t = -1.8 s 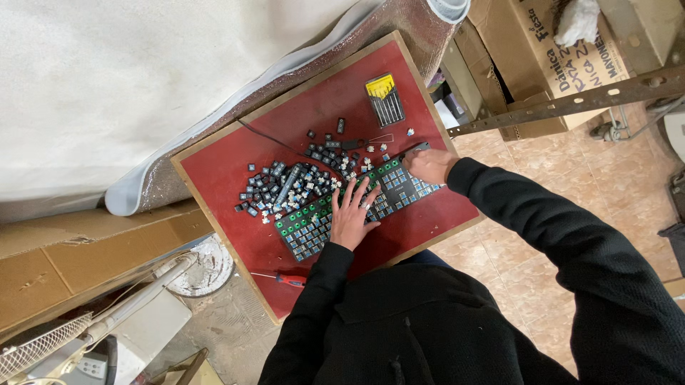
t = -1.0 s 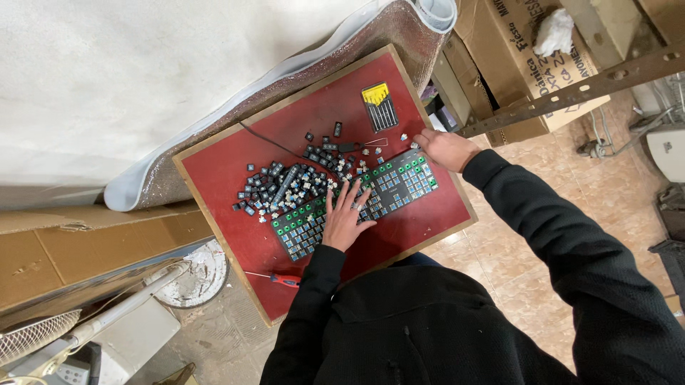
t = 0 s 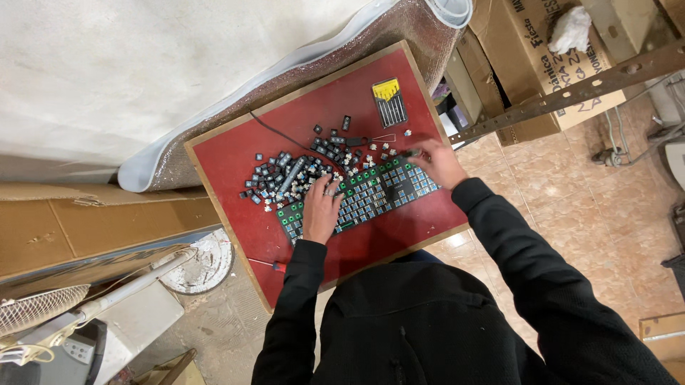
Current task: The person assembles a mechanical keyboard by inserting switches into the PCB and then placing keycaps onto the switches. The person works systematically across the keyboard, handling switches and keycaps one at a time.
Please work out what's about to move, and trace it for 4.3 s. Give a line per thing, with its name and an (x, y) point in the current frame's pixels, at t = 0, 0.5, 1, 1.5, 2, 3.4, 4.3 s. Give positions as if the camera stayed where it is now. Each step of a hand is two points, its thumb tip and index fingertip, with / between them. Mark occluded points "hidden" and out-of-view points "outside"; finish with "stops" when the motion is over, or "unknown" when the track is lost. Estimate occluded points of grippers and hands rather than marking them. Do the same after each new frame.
small dark switch puller: (411, 153) (400, 164) (396, 160) (397, 165) (398, 163) (389, 164) (422, 181)
left hand: (340, 192)/(336, 182) (375, 218)/(368, 181) (376, 217)/(367, 182) (375, 219)/(368, 182) (375, 219)/(369, 183) (375, 217)/(368, 181) (392, 180)/(388, 178)
right hand: (408, 157)/(411, 147) (401, 180)/(399, 167) (404, 173)/(399, 167) (402, 178)/(398, 170) (399, 178)/(397, 166) (396, 179)/(395, 172) (414, 181)/(410, 178)

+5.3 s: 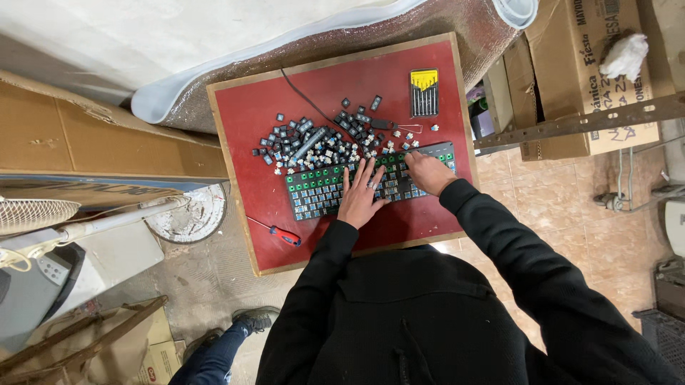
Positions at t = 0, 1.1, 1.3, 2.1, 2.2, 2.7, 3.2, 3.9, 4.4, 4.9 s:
small dark switch puller: (409, 156) (402, 156) (401, 160) (410, 138) (404, 135) (398, 168) (389, 187) (379, 202) (380, 200) (382, 161)
left hand: (388, 197)/(384, 164) (384, 203)/(382, 164) (385, 202)/(383, 164) (392, 197)/(385, 162) (387, 194)/(381, 163) (362, 200)/(358, 177) (360, 209)/(356, 186) (374, 210)/(374, 196) (376, 208)/(374, 198) (362, 209)/(359, 177)
right hand: (407, 170)/(408, 161) (407, 165)/(406, 163) (407, 167)/(407, 164) (405, 147)/(417, 151) (398, 142)/(411, 147) (392, 172)/(399, 167) (383, 207)/(389, 195) (385, 210)/(384, 206) (381, 208)/(381, 194) (382, 178)/(384, 166)

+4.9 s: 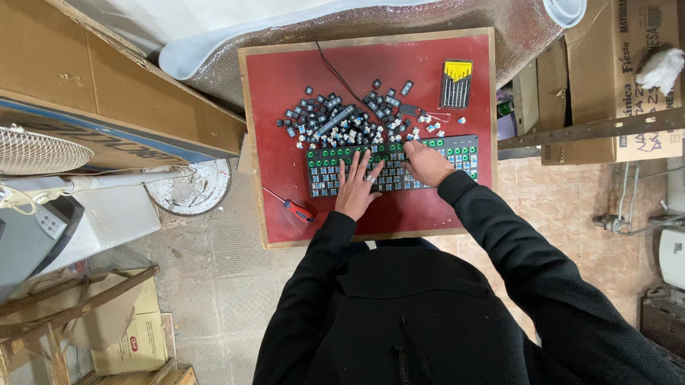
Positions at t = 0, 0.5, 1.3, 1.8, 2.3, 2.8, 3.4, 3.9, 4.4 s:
small dark switch puller: (407, 148) (398, 148) (401, 147) (403, 147) (397, 143) (391, 148) (394, 152) (394, 152) (397, 147)
right hand: (404, 165)/(408, 153) (402, 160)/(402, 155) (404, 130)/(417, 124) (398, 167)/(404, 153) (398, 165)/(399, 152) (395, 156)/(399, 153) (398, 164)/(400, 159) (398, 162)/(401, 159) (400, 158)/(401, 154)

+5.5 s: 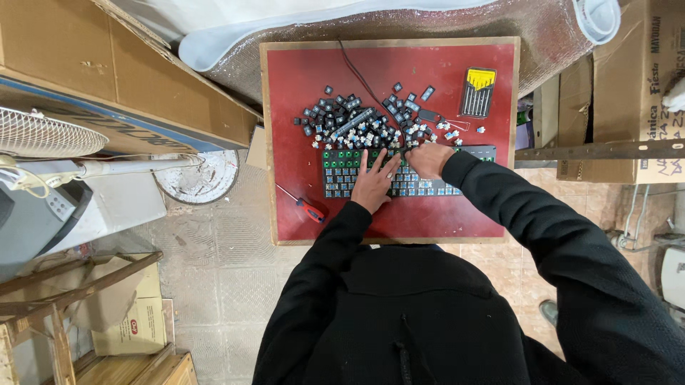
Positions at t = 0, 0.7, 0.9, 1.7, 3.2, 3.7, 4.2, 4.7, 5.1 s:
small dark switch puller: (408, 153) (405, 161) (413, 155) (434, 166) (426, 160) (449, 170) (404, 195) (383, 210) (358, 176)
left hand: (389, 198)/(400, 159) (390, 197)/(396, 163) (390, 198)/(399, 161) (392, 196)/(400, 167) (395, 197)/(402, 164) (398, 196)/(402, 166) (396, 200)/(402, 194) (376, 208)/(386, 201) (332, 194)/(326, 180)
right hand: (412, 162)/(414, 159) (407, 170)/(410, 168) (413, 164)/(418, 158) (429, 182)/(438, 173) (437, 167)/(433, 164) (442, 177)/(444, 164) (402, 201)/(399, 195) (382, 216)/(383, 211) (351, 187)/(351, 172)

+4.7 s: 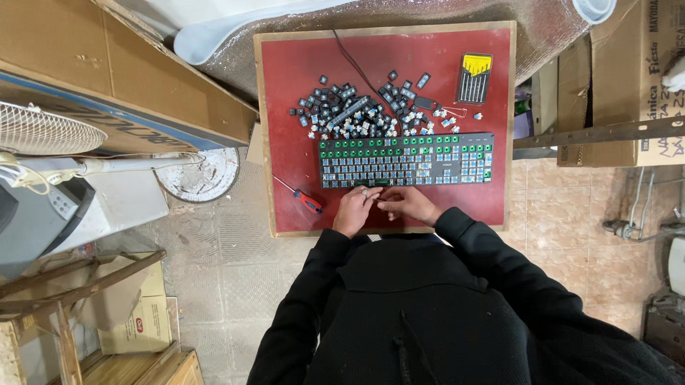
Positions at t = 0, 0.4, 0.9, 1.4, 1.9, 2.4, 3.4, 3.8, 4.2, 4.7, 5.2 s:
small dark switch puller: (381, 198) (355, 165) (333, 158) (327, 149) (322, 153) (359, 125) (400, 163) (393, 163) (352, 161) (344, 157) (339, 153)
left hand: (374, 197)/(383, 189) (330, 183)/(323, 169) (336, 187)/(316, 162) (339, 187)/(318, 162) (339, 183)/(319, 163) (335, 186)/(314, 161) (359, 136)/(355, 131) (326, 167)/(323, 151) (340, 185)/(326, 160) (330, 183)/(328, 162) (328, 184)/(325, 172)
right hand: (380, 204)/(381, 199) (349, 177)/(348, 161) (330, 167)/(331, 154) (328, 161)/(330, 151) (323, 164)/(330, 155) (355, 135)/(368, 135) (397, 161)/(395, 161) (385, 174)/(384, 158) (349, 167)/(344, 155) (341, 166)/(340, 152) (337, 165)/(338, 153)

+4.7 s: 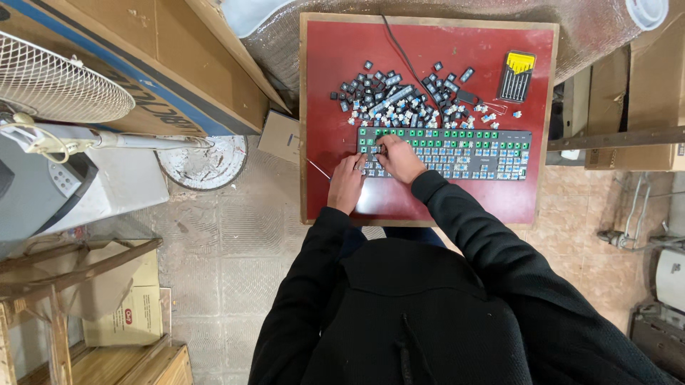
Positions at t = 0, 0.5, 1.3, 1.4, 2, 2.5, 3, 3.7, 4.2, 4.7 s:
small dark switch puller: (381, 149) (376, 144) (373, 140) (374, 145) (415, 113) (388, 147) (381, 144) (376, 142) (384, 147) (379, 146)
left hand: (366, 174)/(367, 152) (365, 174)/(363, 162) (364, 179)/(362, 160) (365, 178)/(361, 159) (364, 177)/(360, 164) (375, 154)/(366, 152) (371, 166)/(369, 145) (371, 177)/(368, 143) stops
right hand: (378, 157)/(377, 143) (373, 156)/(375, 144) (374, 154)/(373, 144) (375, 156)/(373, 147) (406, 122)/(414, 108) (383, 157)/(385, 146) (378, 158)/(381, 146) (377, 156)/(378, 144) (382, 157)/(386, 146) (376, 158)/(377, 145)

